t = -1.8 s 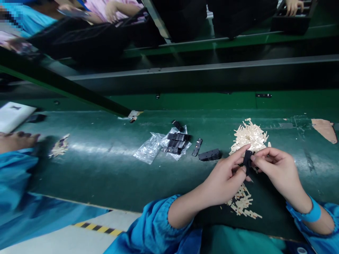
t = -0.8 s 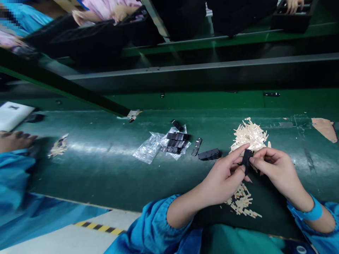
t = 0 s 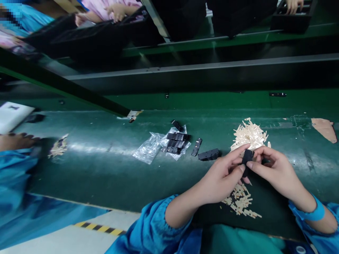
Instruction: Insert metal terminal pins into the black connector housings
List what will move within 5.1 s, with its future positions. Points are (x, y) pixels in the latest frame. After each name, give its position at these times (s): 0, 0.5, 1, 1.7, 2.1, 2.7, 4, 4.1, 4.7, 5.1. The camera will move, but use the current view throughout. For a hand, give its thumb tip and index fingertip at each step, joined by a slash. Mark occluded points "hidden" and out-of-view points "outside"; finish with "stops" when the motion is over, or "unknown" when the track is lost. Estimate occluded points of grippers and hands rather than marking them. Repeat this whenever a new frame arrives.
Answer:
black connector housing: (247, 160) (246, 168) (245, 175) (245, 191) (262, 113) (287, 100) stops
small metal terminal piece: hidden hidden hidden hidden hidden (244, 177) (246, 163) (247, 163) (250, 163) (250, 161)
left hand: (245, 167)/(251, 144) (248, 169)/(257, 150) (248, 168)/(257, 151) (248, 181)/(258, 155) (220, 150)/(222, 132) (230, 174)/(233, 167) (242, 157)/(240, 157) (244, 160)/(248, 163) (241, 153)/(244, 154) (245, 159)/(252, 161)
right hand: (248, 163)/(252, 163) (252, 160)/(255, 170) (253, 167)/(257, 161) (253, 177)/(262, 174) (269, 110)/(271, 121) (251, 184)/(251, 184) (251, 165)/(249, 169) (251, 163)/(249, 166) (256, 160)/(253, 165) (254, 160)/(251, 165)

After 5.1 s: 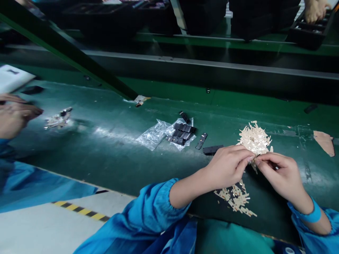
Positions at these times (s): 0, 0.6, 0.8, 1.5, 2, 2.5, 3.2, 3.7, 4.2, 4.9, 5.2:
black connector housing: hidden hidden hidden hidden hidden hidden hidden hidden (217, 146) (251, 156) (253, 159)
small metal terminal piece: (254, 162) (255, 165) (254, 162) (255, 164) (253, 155) (259, 163) (258, 164) (257, 162) (257, 163) (259, 159) (259, 158)
left hand: (250, 158)/(256, 161) (252, 164)/(254, 166) (250, 159)/(253, 161) (251, 165)/(256, 166) (250, 155)/(250, 152) (259, 168)/(258, 165) (260, 165)/(257, 164) (257, 155)/(248, 162) (220, 146)/(214, 150) (250, 165)/(256, 146) (251, 168)/(258, 147)
right hand: (258, 161)/(254, 165) (260, 164)/(258, 172) (260, 161)/(259, 162) (259, 163)/(253, 168) (253, 161)/(253, 153) (261, 161)/(264, 166) (259, 162)/(259, 165) (258, 163)/(259, 166) (257, 163)/(258, 166) (259, 158)/(259, 159) (260, 158)/(260, 159)

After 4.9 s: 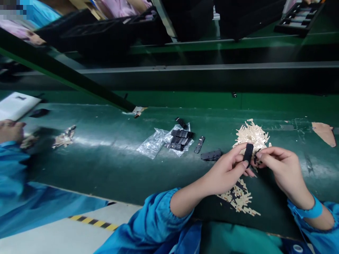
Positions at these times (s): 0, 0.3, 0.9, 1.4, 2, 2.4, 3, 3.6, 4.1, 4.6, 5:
black connector housing: (248, 155) (250, 157) (251, 158) (251, 158) (251, 158) (251, 158) (251, 159) (250, 157) (253, 163) (250, 161) (249, 161)
left hand: (248, 164)/(253, 144) (249, 167)/(255, 145) (250, 168)/(256, 145) (250, 168)/(256, 146) (251, 169)/(255, 147) (252, 169)/(257, 146) (251, 169)/(256, 147) (251, 167)/(255, 145) (255, 171)/(263, 152) (250, 165)/(262, 153) (248, 164)/(260, 151)
right hand: (257, 156)/(257, 157) (258, 156)/(258, 156) (257, 155)/(257, 157) (256, 156)/(257, 156) (256, 156)/(257, 158) (256, 156)/(260, 154) (254, 158)/(259, 164) (253, 161)/(258, 159) (257, 156)/(266, 172) (254, 163)/(257, 171) (258, 167)/(263, 161)

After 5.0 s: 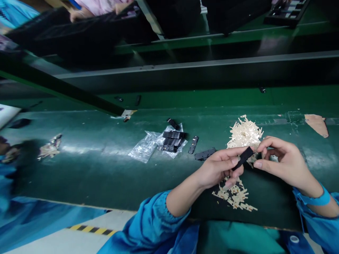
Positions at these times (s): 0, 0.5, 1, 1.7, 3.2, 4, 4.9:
black connector housing: (243, 159) (246, 161) (241, 162) (267, 93) (267, 93) hidden hidden
small metal terminal piece: hidden hidden hidden (236, 170) (244, 161) (248, 163) (244, 158)
left hand: (241, 162)/(253, 147) (243, 163)/(255, 151) (241, 165)/(241, 135) (231, 179)/(233, 166) (237, 163)/(242, 161) (242, 167)/(248, 165) (240, 161)/(244, 161)
right hand: (251, 164)/(256, 157) (256, 152)/(259, 156) (246, 165)/(255, 170) (241, 171)/(243, 173) (247, 164)/(247, 168) (253, 164)/(255, 172) (249, 159)/(245, 161)

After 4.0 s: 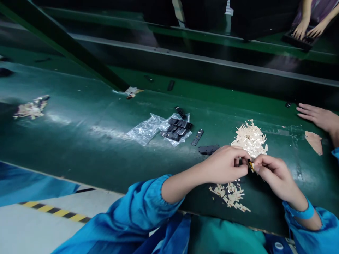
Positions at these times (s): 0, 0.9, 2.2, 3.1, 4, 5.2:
black connector housing: hidden hidden hidden hidden (208, 147) (246, 160)
left hand: (245, 167)/(250, 167) (245, 161)/(248, 163) (254, 168)/(253, 166) (257, 165)/(255, 162) (208, 155)/(206, 150) (244, 168)/(252, 150)
right hand: (256, 166)/(257, 175) (252, 162)/(247, 162) (254, 162)/(256, 166) (254, 163)/(256, 166) (252, 164)/(253, 168) (251, 158)/(250, 162)

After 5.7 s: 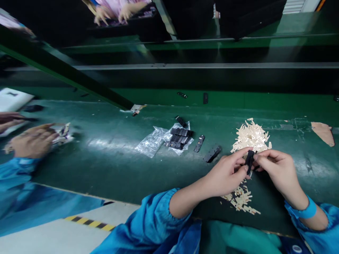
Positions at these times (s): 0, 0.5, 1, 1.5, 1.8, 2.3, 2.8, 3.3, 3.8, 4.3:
left hand: (248, 170)/(255, 149) (247, 170)/(254, 149) (247, 171)/(254, 149) (247, 170)/(254, 149) (247, 169)/(253, 148) (248, 169)/(253, 148) (249, 169)/(255, 148) (250, 169)/(255, 149) (251, 164)/(258, 151) (252, 166)/(258, 155)
right hand: (254, 157)/(254, 161) (253, 159)/(254, 161) (252, 160)/(254, 161) (252, 160)/(254, 162) (253, 159)/(255, 161) (251, 161)/(254, 165) (250, 163)/(255, 170) (254, 158)/(257, 172) (252, 164)/(254, 170) (263, 158)/(266, 163)

